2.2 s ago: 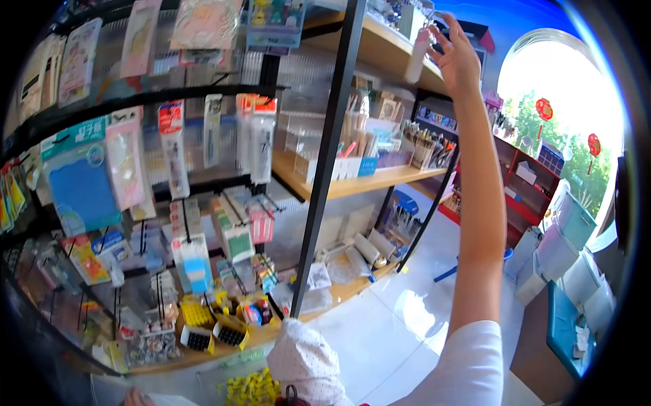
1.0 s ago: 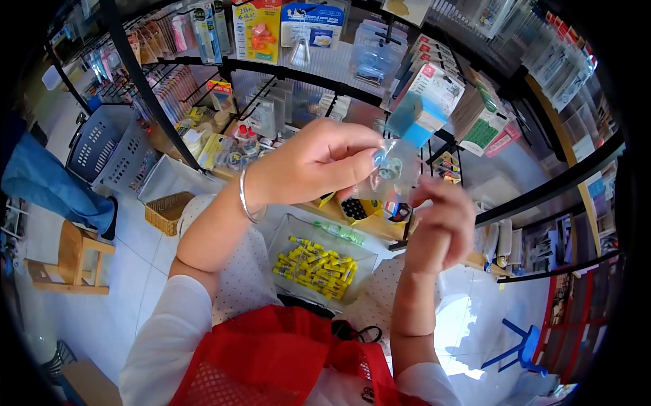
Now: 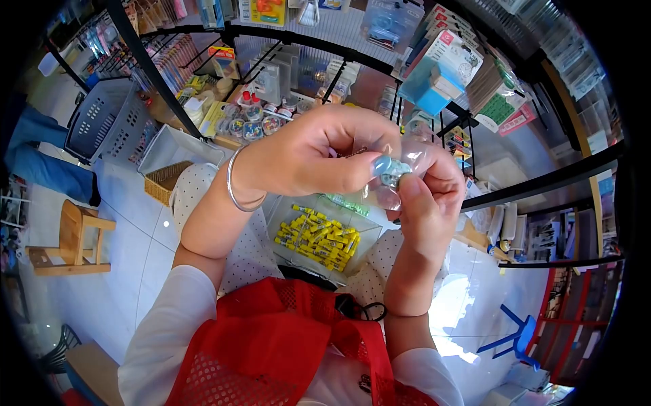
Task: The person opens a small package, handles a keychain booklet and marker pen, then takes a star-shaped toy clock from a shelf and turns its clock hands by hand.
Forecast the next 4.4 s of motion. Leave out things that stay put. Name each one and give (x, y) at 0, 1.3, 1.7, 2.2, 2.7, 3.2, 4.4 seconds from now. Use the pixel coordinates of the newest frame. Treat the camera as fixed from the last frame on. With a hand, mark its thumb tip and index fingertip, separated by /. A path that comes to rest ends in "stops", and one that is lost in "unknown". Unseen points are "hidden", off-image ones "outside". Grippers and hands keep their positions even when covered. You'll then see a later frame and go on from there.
pink marker pen: hidden (301, 196) (325, 172) (350, 147) (371, 127) (413, 122) (499, 161)
white marker cap: hidden (262, 102) (204, 188) (188, 202) (298, 174) (378, 158) (395, 144)
small clear packet with blue charm: (394, 173) (401, 189) (431, 347) (452, 209) (444, 126) (464, 109) hidden
left hand: (378, 164)/(371, 178) (351, 179)/(362, 188) (333, 364)/(344, 390) (321, 387)/outside (400, 141)/(407, 79) (409, 117)/(426, 126) (393, 159)/(409, 117)
right hand: (400, 176)/(405, 187) (402, 205)/(417, 202) (418, 361)/(444, 342) (354, 389)/(405, 365) (466, 144)/(478, 140) (471, 119)/(478, 120) (528, 163)/(517, 150)

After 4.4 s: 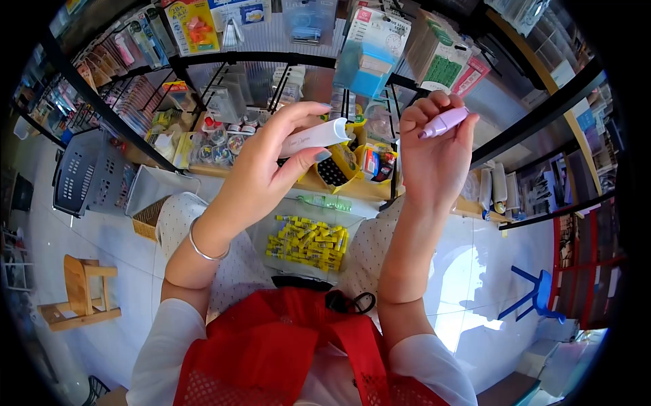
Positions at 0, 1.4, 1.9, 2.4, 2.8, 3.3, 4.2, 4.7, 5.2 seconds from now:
pink marker pen: (444, 123) (398, 148) (367, 112) (348, 115) (344, 111) (434, 134) (414, 120) (390, 127) (380, 125)
white marker cap: (315, 137) (305, 134) (300, 122) (286, 126) (313, 119) (389, 142) (375, 146) (361, 155) (351, 154)
bear keychain booklet: (233, 32) (233, 32) (233, 32) (233, 32) (233, 32) (233, 32) (217, 34) (221, 39) (210, 40)
left hand: (319, 152)/(321, 107) (314, 155)/(316, 119) (311, 135)/(310, 105) (291, 137)/(294, 113) (322, 139)/(315, 108) (247, 50)/(217, 28) (195, 32)/(212, 14) (239, 45)/(217, 26) (227, 39)/(203, 28)
right hand: (480, 116)/(459, 104) (426, 177)/(440, 105) (407, 116)/(392, 92) (386, 122)/(365, 102) (364, 113)/(343, 106) (474, 126)/(441, 118) (441, 100)/(413, 106) (413, 97)/(389, 106) (394, 96)/(374, 105)

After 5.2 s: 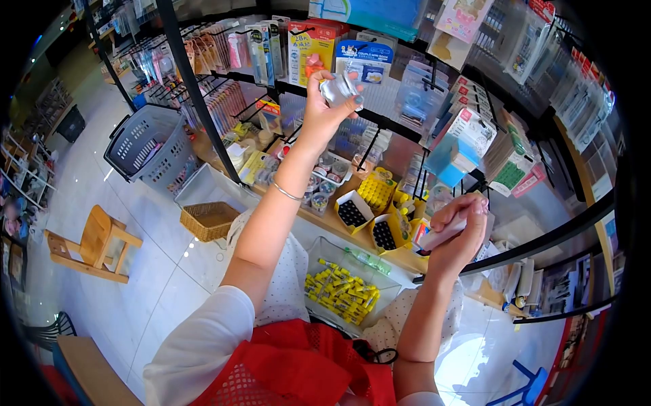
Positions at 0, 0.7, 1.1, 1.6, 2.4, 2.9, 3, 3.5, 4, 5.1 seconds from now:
pink marker pen: (463, 220) (460, 223) (415, 117) (390, 109) (501, 212) (501, 229) (498, 231) (493, 240) (466, 303) (487, 277)
white marker cap: (435, 236) (435, 240) (408, 194) (375, 146) (418, 203) (449, 252) (445, 254) (442, 259) hidden hidden
bear keychain booklet: (340, 90) (348, 88) (344, 86) (340, 97) (445, 186) (445, 196) (442, 198) (435, 195) (426, 190) (458, 220)
left hand: (356, 97)/(335, 75) (338, 88)/(338, 67) (352, 88)/(331, 70) (330, 93)/(331, 72) (419, 171)/(427, 136) (433, 212)/(438, 151) (429, 215)/(436, 150) (424, 202)/(425, 142) (429, 212)/(422, 134) (430, 242)/(456, 173)
right hand: (479, 201)/(462, 204) (478, 202)/(461, 205) (386, 107)/(398, 103) (370, 91)/(377, 96) (477, 189)/(487, 209) (477, 204)/(487, 228) (473, 207)/(485, 231) (460, 214)/(476, 239) (429, 246)/(455, 279) (439, 231)/(472, 255)

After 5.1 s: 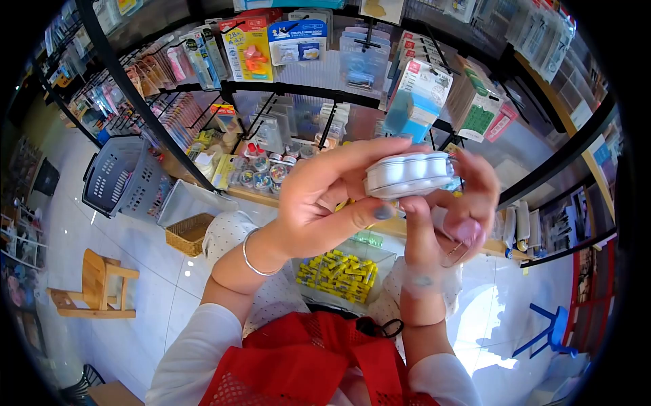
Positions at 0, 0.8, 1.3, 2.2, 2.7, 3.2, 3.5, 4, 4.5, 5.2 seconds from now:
pink marker pen: (465, 231) (471, 182) (499, 193) (459, 184) (477, 169) (466, 185) (455, 182) (450, 211) (446, 195) (447, 190)
white marker cap: hidden (423, 230) (440, 213) (434, 208) (431, 205) (428, 213) (414, 201) (410, 210) (393, 180) (392, 177)
small clear packet with blue charm: (423, 280) hidden hidden (482, 223) hidden hidden hidden hidden hidden hidden
bear keychain booklet: (409, 175) (357, 148) (400, 208) (398, 205) (369, 195) (394, 225) (396, 207) (370, 156) (345, 112) (292, 57)
left hand: (381, 206)/(392, 123) (343, 132)/(361, 97) (390, 219)/(406, 156) (395, 192)/(395, 177) (380, 162)/(386, 149) (408, 200)/(421, 172) (409, 210)/(417, 152) (403, 228)/(403, 190) (329, 106)/(333, 62) (294, 55)/(286, 29)
right hand: (395, 191)/(442, 210) (449, 191)/(465, 191) (465, 170)/(484, 189) (417, 169)/(437, 177) (453, 150)/(449, 146) (490, 156)/(445, 185) (486, 156)/(436, 170) (421, 193)/(424, 192) (435, 177)/(432, 175) (428, 171)/(425, 173)

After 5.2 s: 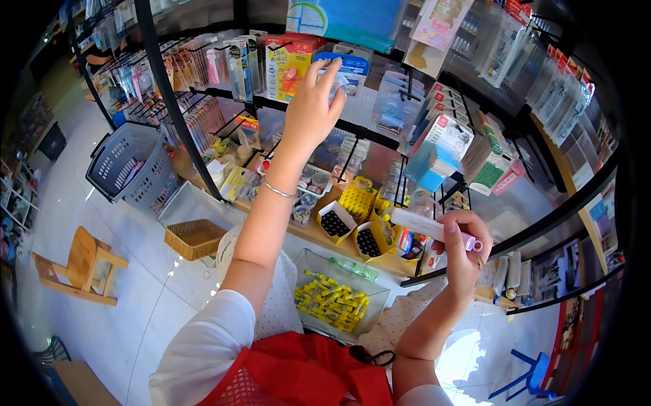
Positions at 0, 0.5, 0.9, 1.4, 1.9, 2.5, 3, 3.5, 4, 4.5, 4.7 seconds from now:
pink marker pen: (460, 239) (452, 239) (444, 239) (433, 217) (421, 222) (440, 215) (424, 206) (404, 181) (412, 200) (418, 217) (539, 210)
white marker cap: (415, 222) (410, 227) (404, 228) (395, 218) (399, 218) (409, 207) (395, 198) (375, 175) (385, 188) (387, 207) (260, 121)
small clear packet with blue charm: hidden hidden (474, 270) (458, 264) (449, 267) (436, 271) hidden hidden hidden (412, 246) (503, 231)
left hand: (340, 90)/(338, 64) (332, 82)/(327, 63) (334, 73)/(330, 62) (386, 190)/(393, 159) (394, 234)/(407, 207) (399, 215)/(406, 195) (378, 209)/(387, 182) (365, 185)/(371, 161) (370, 194)/(384, 172) (372, 207)/(374, 181) (261, 134)/(261, 114)
right hand: (447, 221)/(443, 222) (436, 225)/(434, 225) (427, 227)/(428, 227) (421, 206)/(423, 210) (412, 229)/(425, 215) (434, 224)/(442, 201) (450, 206)/(441, 199) (486, 201)/(487, 194) (430, 208)/(424, 208) (451, 215)/(439, 215) (540, 241)/(531, 227)

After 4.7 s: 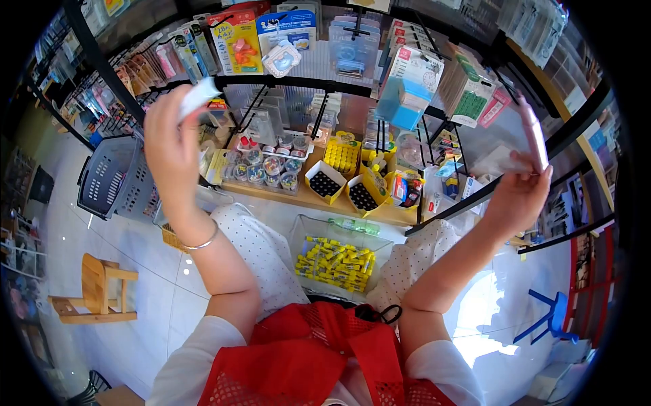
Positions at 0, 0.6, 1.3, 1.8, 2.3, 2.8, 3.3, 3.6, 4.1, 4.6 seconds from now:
pink marker pen: (533, 135) (389, 139) (390, 141) (372, 137) (361, 231) hidden hidden hidden outside hidden
white marker cap: (197, 97) (294, 116) (362, 138) (345, 129) hidden hidden hidden hidden outside hidden
small clear packet with blue charm: (495, 162) (408, 194) hidden hidden hidden hidden hidden hidden hidden hidden
left hand: (202, 109)/(197, 90) (292, 125)/(293, 102) (349, 153)/(354, 124) (333, 140)/(332, 117) (342, 236)/(351, 227) (363, 236)/(371, 229) (373, 275)/(381, 270) (290, 398)/(325, 388) (101, 367)/(107, 367) unknown
right hand: (540, 171)/(527, 155) (449, 155)/(424, 158) (411, 132)/(398, 152) (389, 140)/(381, 156) (361, 235)/(366, 237) (369, 243)/(367, 240) (437, 245)/(434, 246) (460, 391)/(457, 388) unknown

